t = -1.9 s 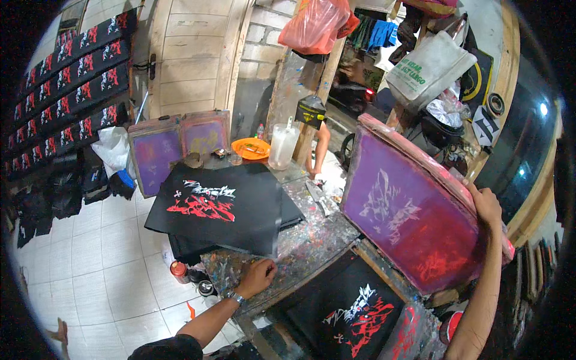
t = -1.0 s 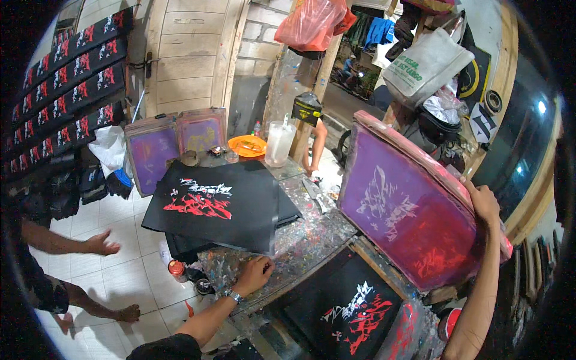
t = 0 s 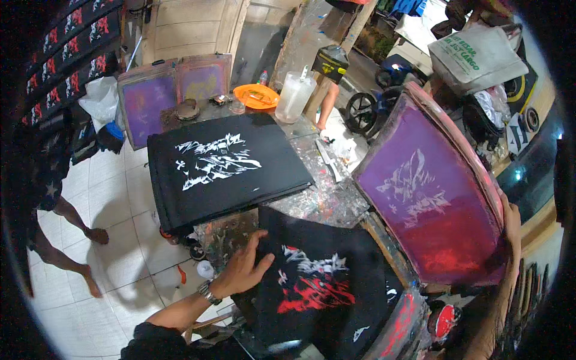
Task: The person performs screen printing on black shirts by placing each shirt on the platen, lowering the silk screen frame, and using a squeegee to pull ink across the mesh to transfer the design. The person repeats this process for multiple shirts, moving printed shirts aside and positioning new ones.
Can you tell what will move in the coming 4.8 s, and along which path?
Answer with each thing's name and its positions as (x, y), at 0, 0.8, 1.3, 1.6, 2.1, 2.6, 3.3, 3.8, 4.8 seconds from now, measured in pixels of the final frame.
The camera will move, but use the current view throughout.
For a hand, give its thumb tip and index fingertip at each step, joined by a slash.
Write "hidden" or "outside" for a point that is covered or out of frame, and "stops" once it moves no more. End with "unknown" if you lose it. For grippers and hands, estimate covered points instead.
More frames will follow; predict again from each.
pink-framed silk screen: (432, 193) (451, 210) (466, 218) (464, 219) (463, 221) (460, 217) (460, 217) (382, 271) (338, 267)
wooden squeegee: hidden (494, 181) (504, 200) (503, 202) (503, 204) (503, 202) (504, 199) (394, 318) (374, 279)
clear film with red design: (402, 324) (412, 326) (375, 305) (375, 305) (375, 305) (375, 305) (379, 310) (415, 343) (415, 343)
black printed shirt: (320, 281) (220, 156) stops
left hand: (266, 257)/(266, 240) outside (316, 314)/(333, 291) (315, 315)/(333, 292) (312, 291)/(331, 273) unknown
right hand: (502, 192)/(502, 206) (497, 183)/(498, 204) (500, 180)/(499, 189) (499, 181)/(499, 187) (499, 180)/(502, 184) (504, 184)/(504, 188) (501, 180)/(502, 184) (375, 304)/(395, 304) (367, 278)/(377, 263)

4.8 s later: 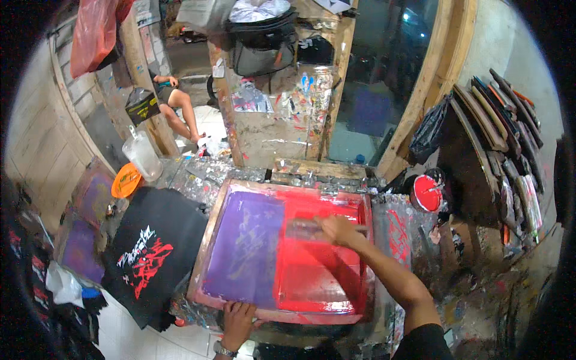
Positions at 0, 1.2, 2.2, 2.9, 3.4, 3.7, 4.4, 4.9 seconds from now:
pink-framed silk screen: (283, 252) (288, 236) (304, 145) (296, 138) (303, 121) (300, 125) (297, 138) (320, 145)
wooden squeegee: (324, 230) (353, 228) (318, 70) (328, 72) (329, 75) (329, 76) (330, 80) (358, 96)
black printed shirt: (312, 259) (312, 259) (312, 259) (312, 258) (286, 280) (283, 269) (148, 261) (148, 261)
left hand: (264, 321)/(255, 309) (285, 276)/(272, 267) (405, 319)/(403, 283) (297, 310)/(301, 304) (238, 304)/(224, 289) (223, 280)/(212, 262) (338, 310)/(342, 292) (299, 292)/(297, 270)
right hand: (317, 235)/(314, 217) (330, 237)/(365, 226) (335, 75)/(347, 73) (343, 75)/(370, 83) (372, 65)/(381, 68) (368, 63)/(379, 71) (338, 86)/(368, 100) (336, 85)/(362, 97)

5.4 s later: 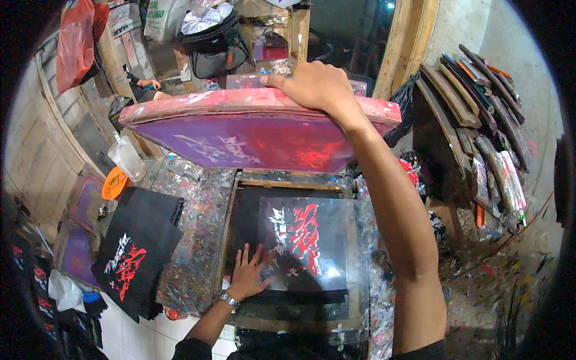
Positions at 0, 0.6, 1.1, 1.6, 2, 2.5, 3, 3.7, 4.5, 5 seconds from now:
pink-framed silk screen: (263, 131) (264, 129) (265, 129) (265, 127) (263, 126) (265, 127) (252, 195) (257, 238) (255, 243) (251, 241)
wooden squeegee: (295, 83) (295, 78) (296, 76) (295, 74) (294, 73) (295, 76) (294, 173) (301, 214) (292, 185) (297, 184)
black printed shirt: (286, 243) (285, 243) (285, 243) (284, 243) (283, 243) (284, 242) (269, 292) stops
left hand: (274, 278)/(273, 254) (262, 272)/(262, 247) (259, 270)/(259, 245) (255, 273)/(258, 246) (255, 273)/(257, 245) (261, 271)/(259, 249) (229, 221)/(211, 191) (247, 304)/(237, 293) (246, 307)/(238, 296) (243, 308)/(236, 296)
right hand: (267, 81)/(299, 84) (265, 79)/(296, 77) (265, 75)/(295, 73) (268, 72)/(295, 67) (268, 71)/(294, 67) (268, 77)/(294, 73) (261, 177)/(295, 169) (294, 222)/(296, 213) (278, 197)/(287, 179) (286, 197)/(296, 183)

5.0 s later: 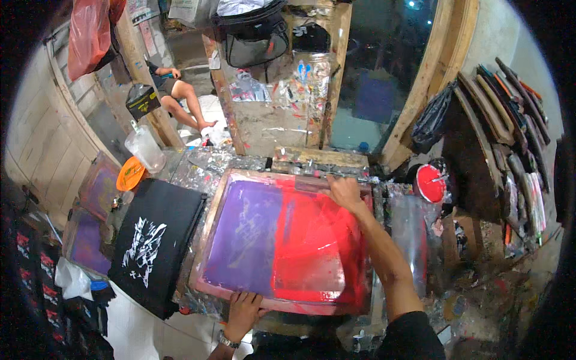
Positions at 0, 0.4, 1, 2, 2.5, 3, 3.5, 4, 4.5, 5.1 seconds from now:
pink-framed silk screen: (281, 241) (285, 241) (300, 226) (294, 131) (292, 127) (313, 142) (321, 140) (313, 131) (320, 131) (318, 132)
wooden squeegee: (331, 185) (320, 293) (351, 223) (328, 73) (335, 81) (360, 94) (367, 94) (360, 84) (364, 85) (358, 79)
clear film with red design: (408, 238) (408, 238) (408, 238) (408, 238) (408, 238) (408, 238) (400, 246) (335, 247) stops
black printed shirt: (340, 318) (340, 318) (340, 318) (263, 264) (150, 249) (166, 252) stops
left hand: (267, 310)/(261, 298) (268, 310)/(260, 299) (296, 266)/(281, 261) (211, 275)/(201, 260) (109, 266)/(93, 257) (375, 294)/(382, 278) (382, 303)/(392, 286) (304, 295)/(301, 277) stops
right hand: (319, 198)/(330, 183) (318, 292)/(324, 282) (328, 234)/(364, 218) (352, 75)/(382, 85) (347, 74)/(379, 81) (342, 91)/(374, 104) (326, 85)/(362, 98) (335, 77)/(366, 90) (336, 78)/(366, 86) (332, 75)/(356, 76)

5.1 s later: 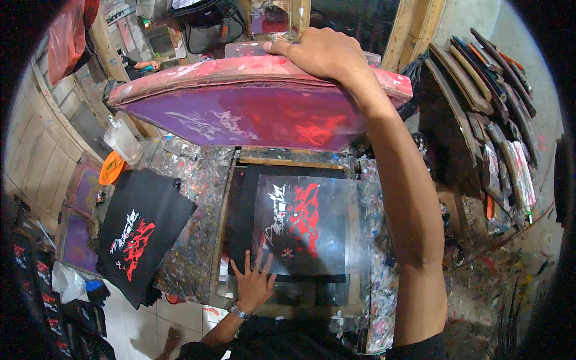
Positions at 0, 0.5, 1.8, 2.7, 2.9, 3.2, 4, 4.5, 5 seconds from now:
pink-framed silk screen: (263, 106) (257, 111) (256, 219) (259, 219) (256, 220) (258, 221) (247, 157) (256, 105) (247, 112)
wooden squeegee: (300, 50) (298, 59) (301, 206) (303, 210) (299, 165) (296, 253) (299, 123) (302, 59) (300, 54)
clear film with red design: (304, 225) (328, 210) (358, 215) (358, 215) (358, 215) (358, 215) (349, 236) (372, 226) (372, 226)
black printed shirt: (286, 223) (282, 224) (282, 224) (282, 224) (282, 224) (282, 224) (282, 224) (282, 224) (216, 239)
left hand: (274, 275)/(271, 255) (333, 262)/(327, 242) (250, 287)/(241, 272) (246, 289)/(236, 275) (243, 290)/(234, 275) (240, 293)/(232, 279) (339, 279)/(337, 257) (243, 283)/(249, 268) (162, 231)/(152, 209)
right hand: (268, 49)/(302, 48) (268, 56)/(309, 61) (299, 206)/(307, 196) (299, 212)/(304, 202) (290, 173)/(300, 163) (286, 256)/(297, 247) (259, 124)/(309, 115) (267, 56)/(314, 65) (275, 52)/(322, 58)

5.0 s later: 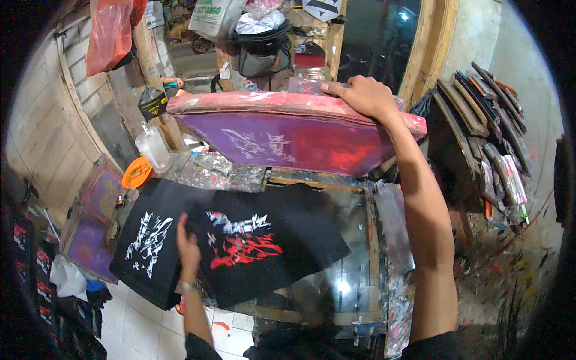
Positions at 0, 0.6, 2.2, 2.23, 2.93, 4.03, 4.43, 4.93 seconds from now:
pink-framed silk screen: (292, 133) (295, 128) (310, 131) (313, 131) (308, 132) (307, 130) (307, 128) (286, 216)
wooden squeegee: (337, 90) (332, 87) (343, 97) (346, 97) (342, 98) (339, 86) (340, 88) (327, 232)
clear film with red design: (394, 225) (394, 225) (394, 225) (394, 225) (394, 225) (394, 225) (338, 233) (412, 240)
black printed shirt: (256, 241) (182, 220) (182, 220) (182, 220) (182, 220) hidden hidden hidden
black printed shirt: (148, 241) (268, 239) (303, 235) (303, 237) (309, 237) stops
left hand: (190, 237)/(183, 216) (273, 295)/(274, 276) (302, 281)/(299, 261) (302, 283)/(299, 263) (305, 287)/(304, 265) (303, 288)/(298, 269) (322, 283)/(305, 262) (252, 250)/(247, 230)
right hand: (322, 87)/(352, 94) (316, 84)/(345, 92) (318, 91)/(346, 102) (319, 89)/(346, 100) (318, 93)/(346, 102) (317, 84)/(337, 82) (318, 87)/(340, 87) (309, 235)/(328, 220)

